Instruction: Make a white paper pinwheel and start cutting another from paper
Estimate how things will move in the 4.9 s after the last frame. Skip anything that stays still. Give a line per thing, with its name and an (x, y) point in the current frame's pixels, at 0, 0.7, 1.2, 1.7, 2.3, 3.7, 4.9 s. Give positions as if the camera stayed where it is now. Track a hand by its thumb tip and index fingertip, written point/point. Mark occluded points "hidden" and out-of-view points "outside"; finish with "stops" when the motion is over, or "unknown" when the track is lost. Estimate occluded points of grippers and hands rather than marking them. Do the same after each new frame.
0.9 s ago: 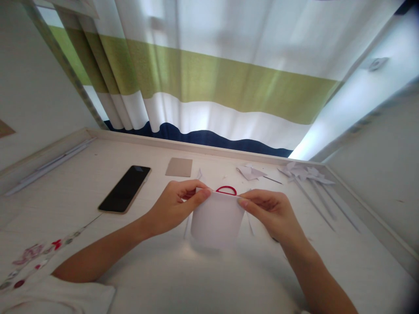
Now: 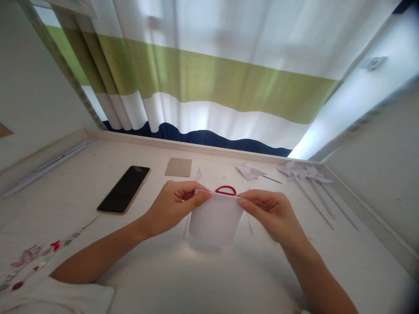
white paper sheet: (215, 219) (216, 221) (218, 222) (226, 235) (228, 243) (230, 221) (233, 205)
left hand: (210, 195)/(212, 201) (210, 195)/(212, 203) (209, 195)/(212, 202) (211, 206)/(212, 212) (217, 214)/(213, 224) (213, 193)/(210, 200) (215, 199)/(211, 206)
right hand: (240, 203)/(235, 201) (240, 203)/(236, 200) (240, 202)/(237, 199) (239, 204)/(235, 204) (235, 213)/(229, 214) (247, 193)/(245, 188) (254, 184)/(255, 178)

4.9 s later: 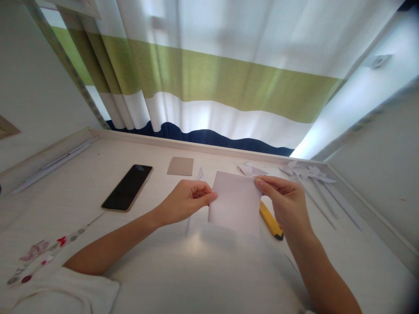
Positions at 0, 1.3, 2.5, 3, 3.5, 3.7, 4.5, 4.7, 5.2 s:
white paper sheet: (236, 202) (237, 191) (239, 189) (238, 189) (240, 187) (238, 187) (221, 187) (220, 184) (219, 180)
left hand: (217, 197)/(214, 203) (214, 190)/(212, 197) (214, 194)/(205, 204) (213, 193)/(205, 204) (215, 195)/(202, 206) (216, 198)/(203, 207) (206, 175)/(218, 174) (208, 184)/(216, 172) (200, 191)/(212, 173)
right hand: (256, 181)/(257, 176) (262, 178)/(261, 173) (264, 176)/(265, 171) (264, 176)/(263, 172) (266, 176)/(264, 172) (265, 176)/(263, 171) (236, 222)/(227, 224) (232, 224)/(226, 222) (237, 214)/(229, 215)

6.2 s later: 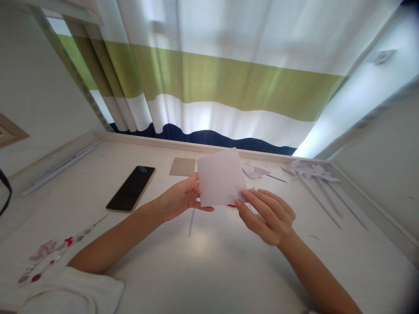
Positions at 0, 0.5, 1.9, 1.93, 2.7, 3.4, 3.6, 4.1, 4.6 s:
white paper sheet: (221, 179) (226, 180) (221, 219) (222, 220) (218, 226) (214, 228) (211, 224) (219, 230) (242, 211)
left hand: (203, 193)/(218, 176) (211, 187)/(221, 178) (216, 204)/(220, 211) (216, 205)/(219, 213) (218, 208)/(219, 217) (218, 210)/(216, 221) (217, 209)/(213, 219) (215, 209)/(216, 212) (233, 184)/(233, 190)
right hand: (238, 209)/(234, 209) (239, 208)/(235, 204) (252, 185)/(245, 182) (252, 185)/(244, 182) (232, 202)/(223, 195) (225, 209)/(219, 205) (225, 208)/(220, 207) (226, 209)/(226, 216) (245, 188)/(246, 193)

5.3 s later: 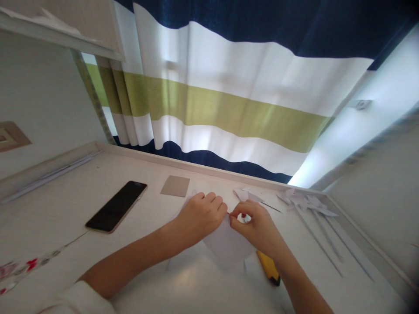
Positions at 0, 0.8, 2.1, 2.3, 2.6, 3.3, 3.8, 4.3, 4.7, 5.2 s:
white paper sheet: (223, 235) (215, 230) (223, 238) (225, 230) (227, 231) (228, 230) (228, 225) (236, 218) (245, 210) (265, 214)
left hand: (219, 210)/(218, 215) (217, 201)/(212, 205) (219, 208)/(216, 212) (222, 212)/(218, 216) (224, 215)/(221, 218) (223, 218)/(219, 221) (222, 217)/(217, 220) (217, 211)/(213, 215) (212, 204)/(208, 206) (198, 188)/(194, 190)
right hand: (234, 218)/(233, 223) (237, 217)/(235, 223) (231, 217)/(228, 209) (233, 216)/(229, 217) (233, 218)/(230, 220) (233, 221)/(233, 226) (236, 220)/(236, 225) (247, 214)/(245, 218) (259, 207)/(257, 210) (273, 202)/(272, 206)

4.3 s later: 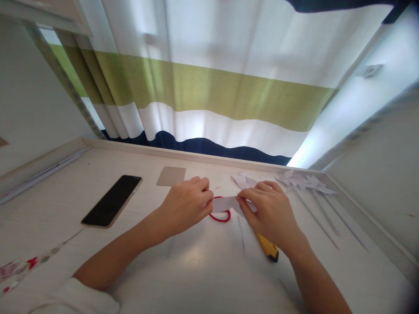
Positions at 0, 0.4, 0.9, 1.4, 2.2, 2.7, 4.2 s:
white paper sheet: (230, 204) (240, 196) (261, 198) (245, 211) (234, 186) (224, 202) (224, 203)
left hand: (210, 199)/(207, 203) (204, 192)/(201, 195) (189, 177)/(185, 180) (204, 178)/(203, 181) (218, 195)/(221, 204) (214, 182)/(205, 198) (219, 195)/(212, 204)
right hand: (242, 199)/(240, 203) (254, 192)/(252, 194) (268, 186)/(268, 189) (257, 190)/(258, 198) (252, 177)/(253, 184) (228, 197)/(228, 176) (218, 223)/(227, 178)

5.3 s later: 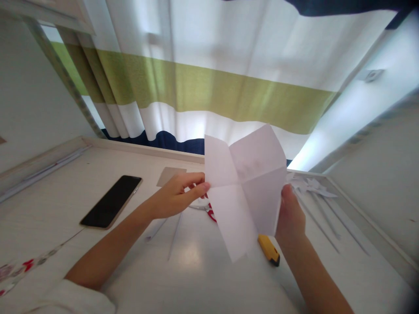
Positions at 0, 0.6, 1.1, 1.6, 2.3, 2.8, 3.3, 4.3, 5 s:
white paper sheet: (241, 185) (212, 190) (223, 213) (225, 202) (219, 189) (218, 188) (221, 185) (221, 225) (209, 201)
left hand: (208, 185)/(206, 196) (199, 182)/(194, 194) (213, 204)/(206, 211) (212, 202)/(204, 210) (189, 185)/(183, 192) (177, 182)/(174, 192) (174, 183)/(175, 186) unknown
right hand: (284, 182)/(260, 163) (269, 179)/(248, 162) (237, 213)/(232, 176) (232, 215)/(233, 177) (254, 189)/(246, 174) (259, 187)/(250, 177) (267, 184)/(258, 176) (254, 193)/(247, 197) (251, 218)/(254, 198)

